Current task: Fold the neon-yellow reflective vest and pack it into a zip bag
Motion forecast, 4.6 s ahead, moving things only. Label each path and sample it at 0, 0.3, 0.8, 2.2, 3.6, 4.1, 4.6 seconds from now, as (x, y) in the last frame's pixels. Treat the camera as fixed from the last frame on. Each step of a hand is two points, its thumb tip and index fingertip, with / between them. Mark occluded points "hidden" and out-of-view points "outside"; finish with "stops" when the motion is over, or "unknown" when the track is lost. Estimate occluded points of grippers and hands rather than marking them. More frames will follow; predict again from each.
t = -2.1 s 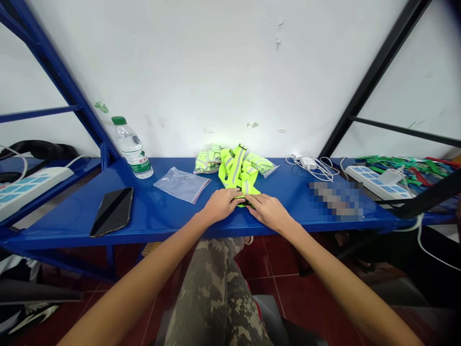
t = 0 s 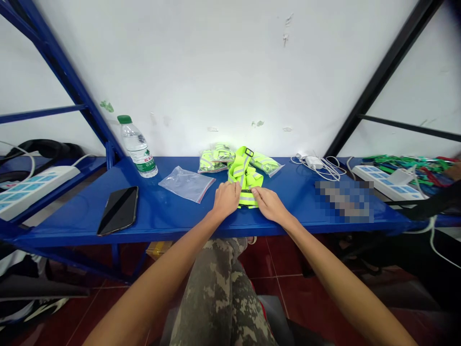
left hand: (239, 183)/(237, 193) (241, 185)/(238, 189) (239, 184)/(237, 180) (234, 187)/(238, 181) (234, 180)/(235, 184) (237, 179)/(237, 183) (237, 182)/(236, 178)
right hand: (252, 191)/(249, 195) (252, 192)/(249, 193) (259, 190)/(256, 193) (244, 202)/(242, 196) (240, 204)/(243, 186) (249, 187)/(249, 189) (249, 188)/(250, 187)

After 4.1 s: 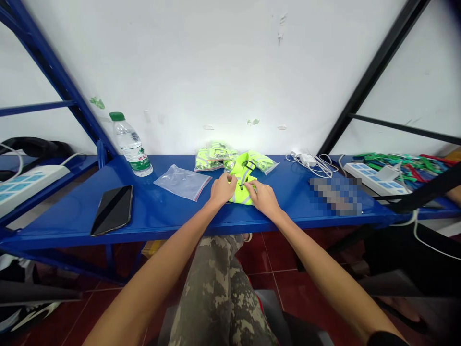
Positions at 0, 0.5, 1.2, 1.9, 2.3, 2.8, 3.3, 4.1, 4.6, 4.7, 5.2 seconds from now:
left hand: (234, 177)/(234, 181) (234, 180)/(233, 177) (238, 185)/(237, 184) (239, 186)/(238, 179) (243, 186)/(241, 182) (240, 187)/(240, 180) (243, 186)/(243, 181) (234, 176)/(236, 184) stops
right hand: (245, 185)/(246, 187) (246, 186)/(246, 185) (242, 189)/(239, 190) (243, 202)/(251, 183) (243, 190)/(241, 189) (242, 207)/(246, 200) (243, 206)/(246, 195) (245, 187)/(248, 192) (244, 182)/(247, 193) (244, 183)/(248, 191) (239, 192)/(241, 190)

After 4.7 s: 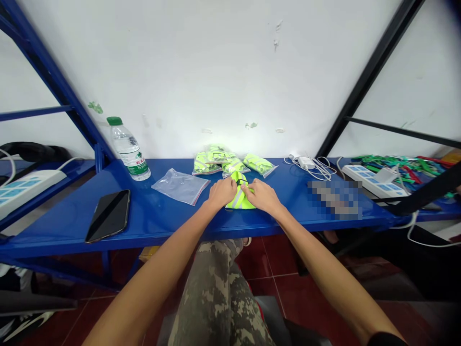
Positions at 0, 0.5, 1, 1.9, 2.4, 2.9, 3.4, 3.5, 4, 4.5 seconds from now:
left hand: (233, 182)/(233, 188) (233, 181)/(232, 184) (237, 184)/(233, 193) (237, 184)/(235, 189) (238, 177)/(237, 187) (238, 175)/(235, 171) (238, 176)/(239, 178) (238, 176)/(238, 180) (233, 182)/(236, 178) (234, 178)/(235, 171)
right hand: (242, 187)/(246, 195) (238, 196)/(239, 194) (239, 199)/(240, 195) (240, 195)/(241, 195) (239, 186)/(245, 195) (238, 181)/(248, 192) (240, 178)/(251, 189) (243, 177)/(250, 188) (236, 205)/(241, 193) (237, 205)/(239, 191)

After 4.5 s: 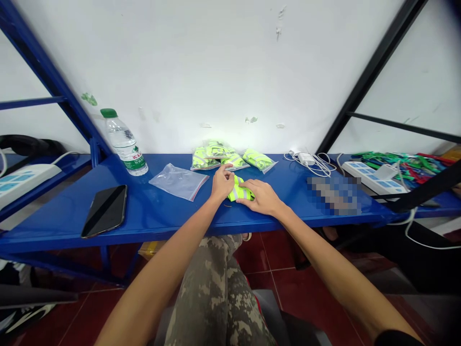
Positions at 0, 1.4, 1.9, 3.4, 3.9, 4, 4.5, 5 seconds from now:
neon-yellow reflective vest: (240, 190) (247, 184) (242, 177) (237, 175) (242, 168) (243, 168) (243, 170) (245, 174)
clear plastic zip bag: (179, 182) (179, 182) (179, 182) (182, 180) (203, 182) (204, 182) (207, 177) (202, 174)
left hand: (233, 174)/(234, 167) (243, 171)/(240, 157) (236, 163)/(235, 153) (204, 184)/(209, 178) (228, 177)/(224, 170) (229, 176)/(225, 172) (225, 165)/(221, 160) (225, 165)/(227, 159)
right hand: (237, 200)/(238, 187) (240, 193)/(242, 171) (234, 184)/(233, 177) (243, 183)/(235, 174) (241, 169)/(242, 166) (242, 168)/(242, 166) (239, 170)/(242, 167) (239, 173)/(240, 172)

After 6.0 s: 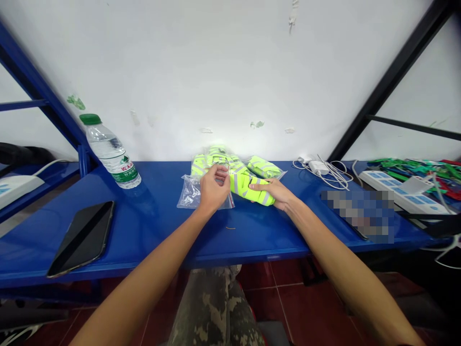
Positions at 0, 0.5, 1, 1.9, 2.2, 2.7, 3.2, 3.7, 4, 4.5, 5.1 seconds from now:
left hand: (230, 178)/(227, 172) (225, 187)/(231, 185) (234, 199)/(234, 196) unknown
right hand: (248, 189)/(248, 187) (251, 184)/(250, 180) (251, 185)/(252, 181) (251, 184)/(252, 181) (251, 184)/(251, 181) (252, 183)/(251, 180) (252, 182)/(252, 181) (253, 180)/(252, 178) (253, 180)/(252, 177) (251, 184)/(250, 182) (248, 188)/(250, 185)

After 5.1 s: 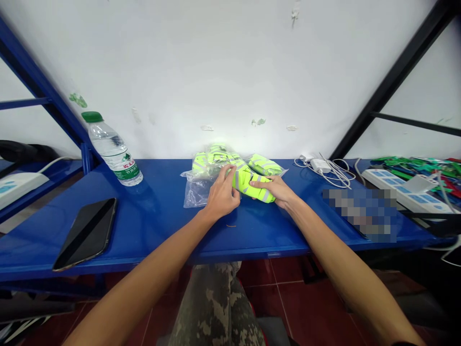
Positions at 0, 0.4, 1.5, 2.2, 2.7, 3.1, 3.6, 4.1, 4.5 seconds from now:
neon-yellow reflective vest: (253, 185) (252, 186) (249, 182) (247, 182) (244, 180) (240, 178) (236, 176) (230, 171) (228, 170)
clear plastic zip bag: (206, 187) (204, 180) (218, 160) (223, 166) (223, 168) (223, 169) (225, 169) (227, 169) (229, 170)
left hand: (233, 190)/(239, 167) (230, 188)/(239, 167) (242, 186)/(247, 177) (247, 181)/(242, 172) (243, 178)/(240, 171) (245, 180)/(240, 172) (245, 183)/(241, 173) (247, 186)/(244, 173) (250, 189)/(246, 175)
right hand: (249, 186)/(250, 183) (244, 190)/(247, 186) (249, 181)/(249, 170) (249, 182)/(250, 175) (250, 182)/(250, 175) (246, 183)/(247, 176) (247, 183)/(251, 182) stops

